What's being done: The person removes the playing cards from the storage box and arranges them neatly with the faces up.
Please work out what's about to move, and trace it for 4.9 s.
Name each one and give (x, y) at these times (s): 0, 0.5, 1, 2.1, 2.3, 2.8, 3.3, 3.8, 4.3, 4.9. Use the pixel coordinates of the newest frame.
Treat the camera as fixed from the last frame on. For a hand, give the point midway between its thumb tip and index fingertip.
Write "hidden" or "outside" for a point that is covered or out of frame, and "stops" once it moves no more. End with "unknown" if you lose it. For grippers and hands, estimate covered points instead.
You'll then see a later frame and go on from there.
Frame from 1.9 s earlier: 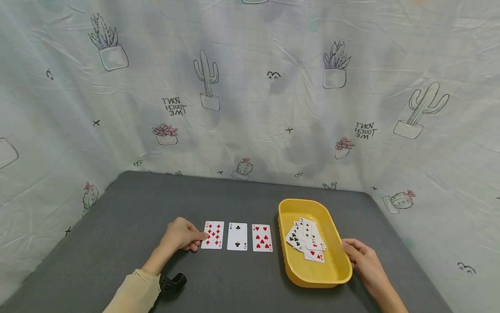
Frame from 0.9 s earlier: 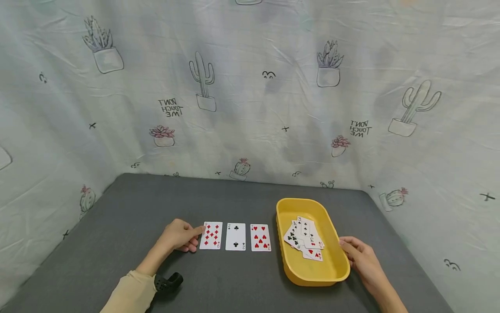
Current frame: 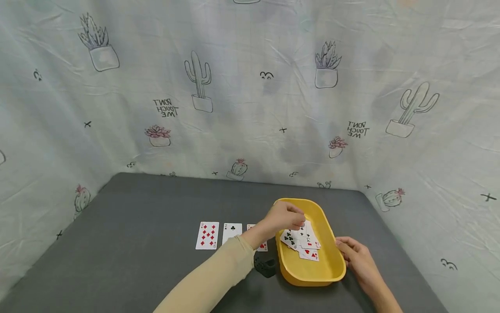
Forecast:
three of clubs card: (306, 236) (306, 236) (309, 232) (315, 231) (315, 230) (317, 231) (317, 231) (318, 232) (321, 223) (259, 223)
left hand: (303, 218) (303, 225) (300, 221) (312, 224) (312, 223) (313, 224) (313, 224) (314, 225) (312, 219) (251, 219)

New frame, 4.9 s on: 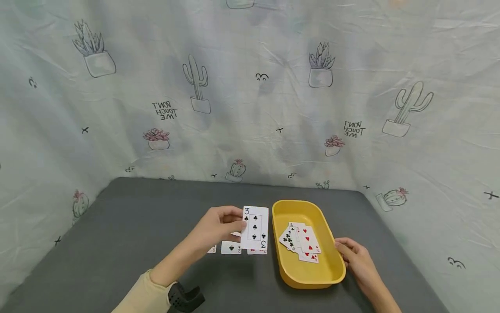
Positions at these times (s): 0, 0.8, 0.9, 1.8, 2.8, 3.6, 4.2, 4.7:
three of clubs card: (255, 228) (184, 213) (182, 214) (180, 232) (180, 236) stops
left hand: (246, 224) (172, 210) (169, 211) (172, 230) (169, 234) stops

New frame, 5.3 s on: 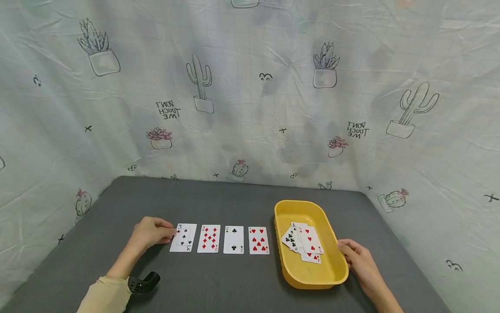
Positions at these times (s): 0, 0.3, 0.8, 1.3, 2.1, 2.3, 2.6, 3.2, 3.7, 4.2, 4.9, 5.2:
three of hearts card: (310, 239) (310, 239) (310, 239) (310, 239) (310, 239) (310, 239) (310, 239) (310, 239) (313, 241) (317, 251) (318, 248) (318, 245)
left hand: (170, 233) (170, 233) (170, 232) (192, 222) (308, 227) (313, 223) (312, 227) (306, 229) (306, 231) (309, 238) stops

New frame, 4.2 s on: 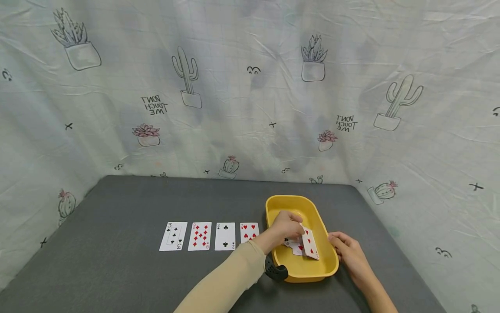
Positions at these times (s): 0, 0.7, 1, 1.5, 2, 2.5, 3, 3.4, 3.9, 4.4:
three of hearts card: (309, 243) (310, 240) (311, 237) (311, 236) (311, 237) (311, 237) (313, 237) (314, 235) (263, 218) (187, 223)
left hand: (302, 229) (304, 234) (304, 231) (306, 228) (308, 229) (309, 228) (309, 227) (309, 224) (257, 206) (177, 213)

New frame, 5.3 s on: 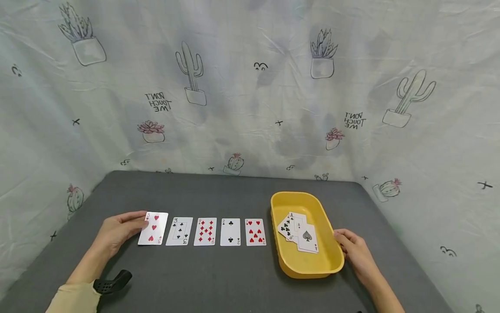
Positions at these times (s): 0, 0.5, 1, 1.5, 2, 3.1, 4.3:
left hand: (143, 219) (142, 222) (140, 222) (139, 223) (136, 221) (147, 212) (302, 220)

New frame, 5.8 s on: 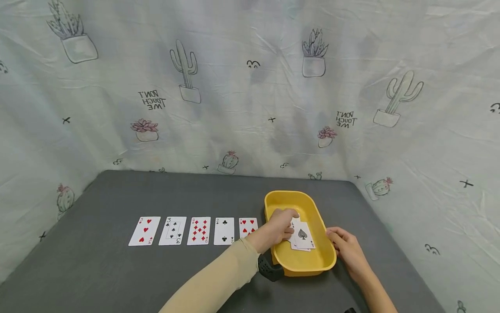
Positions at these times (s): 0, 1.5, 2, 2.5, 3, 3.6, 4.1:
ace of spades card: (302, 235) (310, 240) (310, 242) (310, 230) (220, 219) (124, 222) (117, 227)

